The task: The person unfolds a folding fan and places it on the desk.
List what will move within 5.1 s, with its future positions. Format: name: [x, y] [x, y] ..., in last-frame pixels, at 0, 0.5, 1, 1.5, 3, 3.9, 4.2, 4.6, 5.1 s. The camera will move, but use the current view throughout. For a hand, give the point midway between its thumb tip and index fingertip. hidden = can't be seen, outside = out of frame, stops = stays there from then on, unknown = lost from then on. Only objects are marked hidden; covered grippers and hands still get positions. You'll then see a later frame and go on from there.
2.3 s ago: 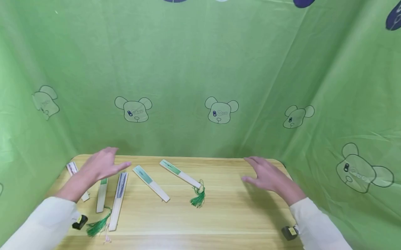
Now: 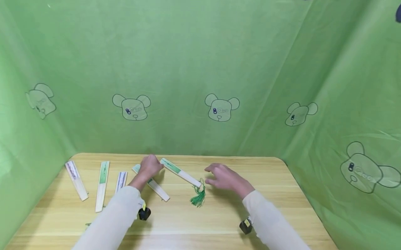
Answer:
left hand: [171, 167] [175, 168] [175, 167] [176, 167] [180, 165] [178, 163] [180, 164] stops
right hand: [215, 175] [209, 177] [205, 178] [203, 181] [199, 181] [197, 186] [197, 184] [197, 182] [195, 182]

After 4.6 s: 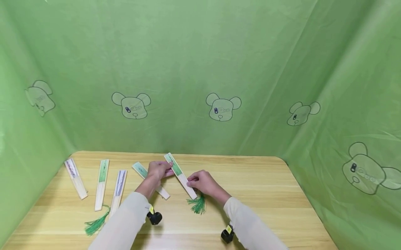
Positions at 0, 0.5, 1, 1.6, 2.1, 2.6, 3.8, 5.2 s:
green folding fan with green tassel: [180, 174] [180, 178] [182, 179] [184, 182] [182, 182] [183, 184] [185, 186] [186, 186]
left hand: [183, 163] [183, 164] [185, 165] [188, 167] [186, 168] [188, 168] [190, 174] [186, 175]
right hand: [197, 181] [195, 181] [195, 179] [196, 180] [196, 183] [197, 186] [198, 189] [201, 190]

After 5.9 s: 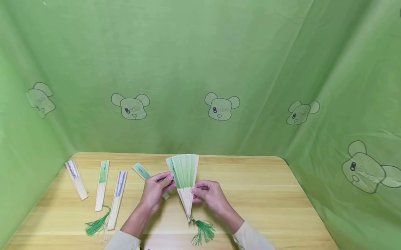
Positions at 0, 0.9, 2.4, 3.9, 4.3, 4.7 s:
green folding fan with green tassel: [185, 185] [186, 182] [185, 176] [187, 172] [187, 171] [188, 169]
left hand: [183, 174] [181, 173] [173, 172] [169, 172] stops
right hand: [201, 189] [204, 187] [209, 184] [213, 182] stops

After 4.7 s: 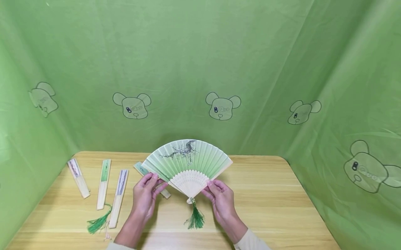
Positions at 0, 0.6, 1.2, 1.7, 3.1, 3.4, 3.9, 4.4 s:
green folding fan with green tassel: [189, 169] [189, 167] [189, 166] [189, 163] [190, 161] [190, 161] stops

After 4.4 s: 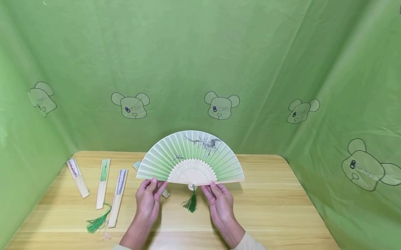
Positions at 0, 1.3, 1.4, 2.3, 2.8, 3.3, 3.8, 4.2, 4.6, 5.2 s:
green folding fan with green tassel: [192, 159] [208, 163] [209, 164] [223, 169] [236, 171] [248, 174] [256, 176] [259, 179] stops
left hand: [166, 176] [182, 176] [183, 176] [195, 177] [208, 176] [217, 176] [227, 174] stops
right hand: [221, 179] [236, 183] [237, 183] [254, 188] [267, 192] [279, 195] [289, 197] [290, 202] stops

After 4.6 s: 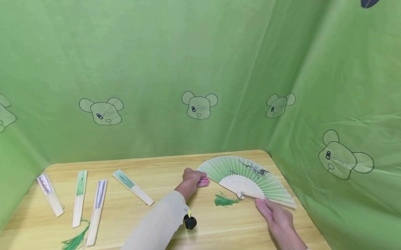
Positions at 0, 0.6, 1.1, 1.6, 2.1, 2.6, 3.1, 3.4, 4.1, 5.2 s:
green folding fan with green tassel: [244, 177] [243, 178] [243, 177] [242, 177] [243, 176] [248, 172] [250, 170] stops
left hand: [216, 173] [215, 173] [223, 180] [226, 184] [229, 188] [235, 180] [239, 178] [239, 178] [240, 180] [207, 176]
right hand: [273, 196] [272, 197] [266, 204] [260, 195] [259, 195] [262, 190] [266, 186] [266, 186] [265, 186] [243, 176]

